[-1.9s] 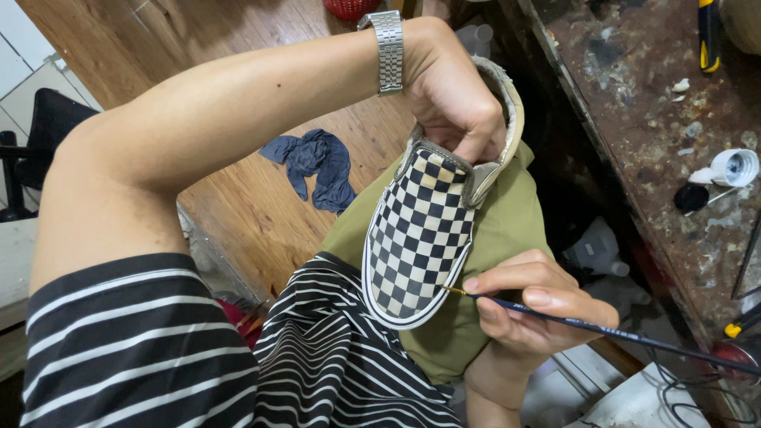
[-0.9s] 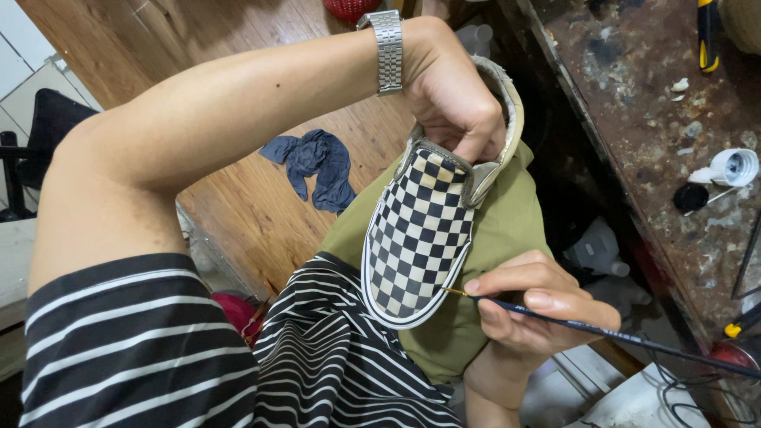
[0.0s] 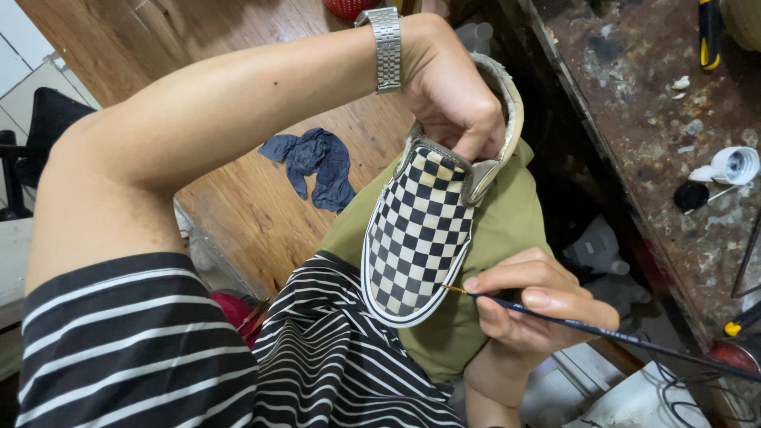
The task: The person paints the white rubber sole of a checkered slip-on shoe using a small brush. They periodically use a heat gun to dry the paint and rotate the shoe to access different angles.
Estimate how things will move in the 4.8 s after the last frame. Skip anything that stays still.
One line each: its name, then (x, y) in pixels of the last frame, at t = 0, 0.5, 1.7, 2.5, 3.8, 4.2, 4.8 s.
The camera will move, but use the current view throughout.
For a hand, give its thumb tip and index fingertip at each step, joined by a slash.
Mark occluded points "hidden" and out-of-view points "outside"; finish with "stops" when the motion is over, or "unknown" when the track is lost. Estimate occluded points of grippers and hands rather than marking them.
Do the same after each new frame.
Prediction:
left hand: (451, 173)/(462, 185) (452, 172)/(462, 175) (453, 174)/(459, 178) (452, 173)/(461, 165) (452, 176)/(462, 188) stops
right hand: (478, 299)/(545, 300) (479, 299)/(547, 304) (474, 303)/(540, 308) (472, 310)/(537, 313) (473, 313)/(538, 314) (473, 312)/(537, 313) (475, 300)/(544, 303)

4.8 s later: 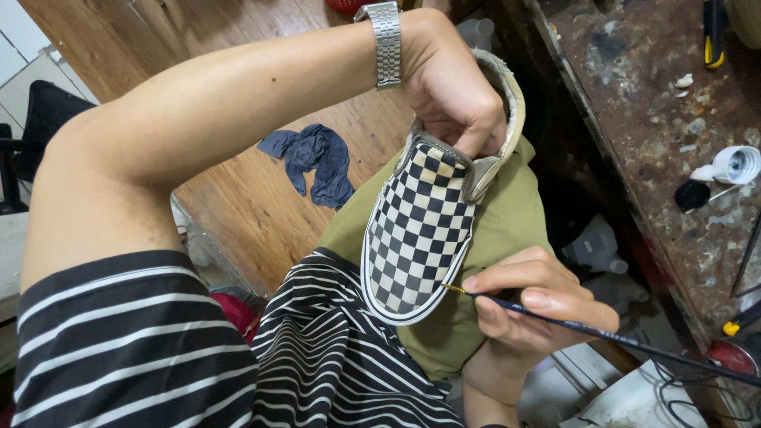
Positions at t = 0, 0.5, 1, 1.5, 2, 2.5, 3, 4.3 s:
checkered slip-on shoe: (430, 203) (431, 203) (431, 202) (432, 202) (437, 193) (439, 84) (501, 113) (501, 165)
thin dark blue paintbrush: (606, 335) (611, 333) (607, 335) (610, 335) (680, 321) (707, 378) (718, 416) (696, 425)
left hand: (453, 169)/(462, 180) (454, 172)/(462, 173) (453, 171)/(464, 185) (453, 171)/(465, 182) (460, 160)/(474, 191) (393, 84)/(436, 74) (460, 162)/(485, 101) (447, 218)/(463, 184)
right hand: (476, 298)/(546, 302) (486, 298)/(551, 302) (478, 295)/(548, 303) (484, 298)/(551, 303) (620, 334)/(671, 312) (679, 383)/(714, 371) (672, 389)/(709, 399) (653, 401)/(696, 414)

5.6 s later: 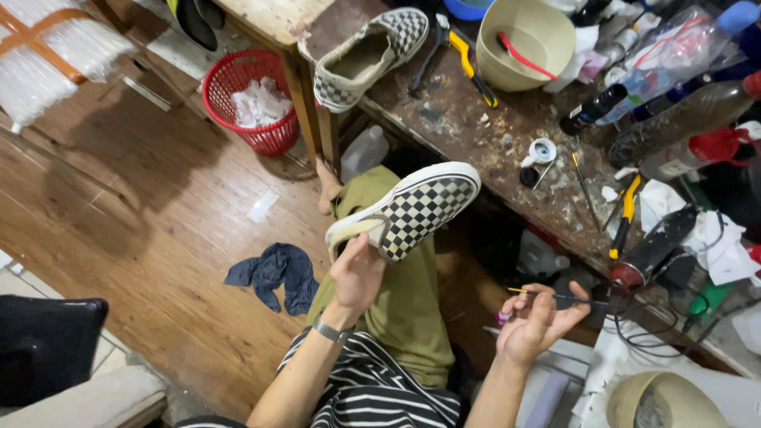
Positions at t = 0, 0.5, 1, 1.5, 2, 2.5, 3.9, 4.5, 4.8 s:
checkered slip-on shoe: (402, 214) (392, 227) (388, 232) (394, 232) (391, 221) (371, 237) (387, 255) (410, 249) (417, 235)
thin dark blue paintbrush: (567, 298) (567, 300) (568, 301) (568, 301) (561, 299) (559, 298) (452, 323) (469, 317) (473, 305)
left hand: (367, 240)/(382, 221) (369, 245)/(388, 216) (367, 255)/(379, 221) (374, 256)/(390, 220) (356, 246)/(380, 219) (382, 233)/(399, 236) (391, 204)/(377, 250) (421, 199)/(423, 226) (341, 180)/(362, 174)
right hand: (549, 297)/(572, 295) (556, 303)/(586, 298) (560, 304)/(588, 297) (559, 304)/(587, 297) (548, 302)/(576, 294) (545, 302)/(563, 296) (406, 342)/(450, 268) (438, 322)/(476, 262) (465, 294)/(479, 256)

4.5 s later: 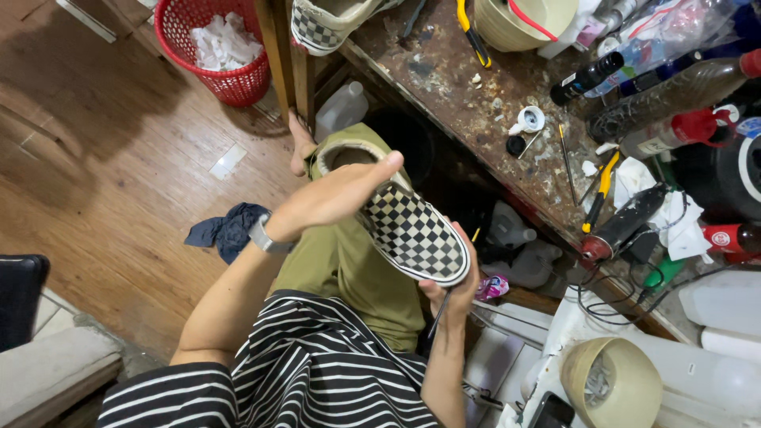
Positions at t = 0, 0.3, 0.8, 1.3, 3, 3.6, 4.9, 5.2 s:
checkered slip-on shoe: (396, 214) (402, 201) (403, 182) (346, 179) (363, 203) (356, 201) (357, 193) (359, 186)
thin dark blue paintbrush: (451, 287) (455, 274) (427, 285) (578, 300) (655, 274) (582, 146) (571, 143) (591, 154)
left hand: (416, 157)/(411, 190) (327, 130)/(351, 126) (351, 187)/(393, 168) (298, 182)/(348, 166) (315, 195)/(382, 204) (303, 192)/(352, 186) (308, 190)/(365, 188) (308, 184)/(370, 169)
right hand: (420, 290)/(460, 232) (448, 263)/(463, 226) (403, 282)/(458, 240) (609, 267)/(610, 254) (677, 287)/(645, 254) (561, 147)/(545, 144) (556, 146)/(545, 145) (574, 153)/(561, 149)

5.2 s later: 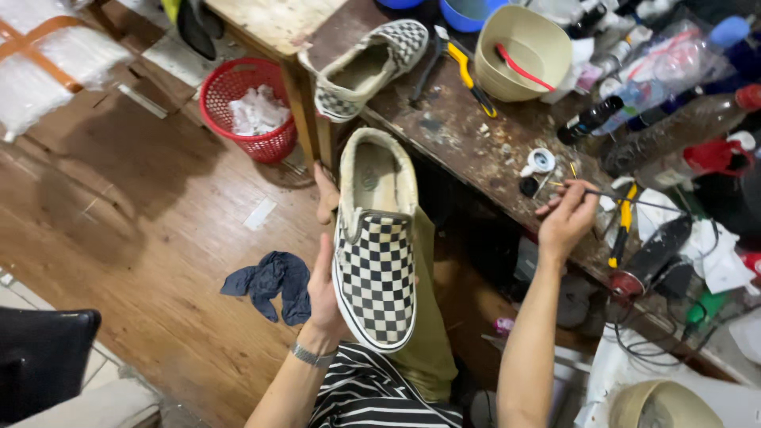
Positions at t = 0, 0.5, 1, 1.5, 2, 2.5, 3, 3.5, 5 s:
checkered slip-on shoe: (376, 241) (348, 244) (351, 236) (364, 236) (362, 242) (361, 241) stops
thin dark blue paintbrush: (601, 194) (615, 202) (605, 219) (487, 243) (483, 251) (475, 259) (468, 270) (468, 287) (470, 288)
left hand: (331, 242)/(385, 225) (291, 255)/(368, 252) (296, 242)/(372, 231) (319, 240)/(363, 243) (317, 242)/(354, 243) (318, 242)/(357, 242) (313, 245)/(351, 245) (314, 246)/(360, 243) (315, 245)/(361, 242)
right hand: (582, 193)/(570, 190) (591, 198)/(581, 196) (586, 218)/(579, 207) (434, 266)/(477, 240) (422, 272)/(465, 245) (409, 280)/(453, 248) (401, 288)/(447, 254) (403, 301)/(431, 274) (390, 298)/(396, 293)

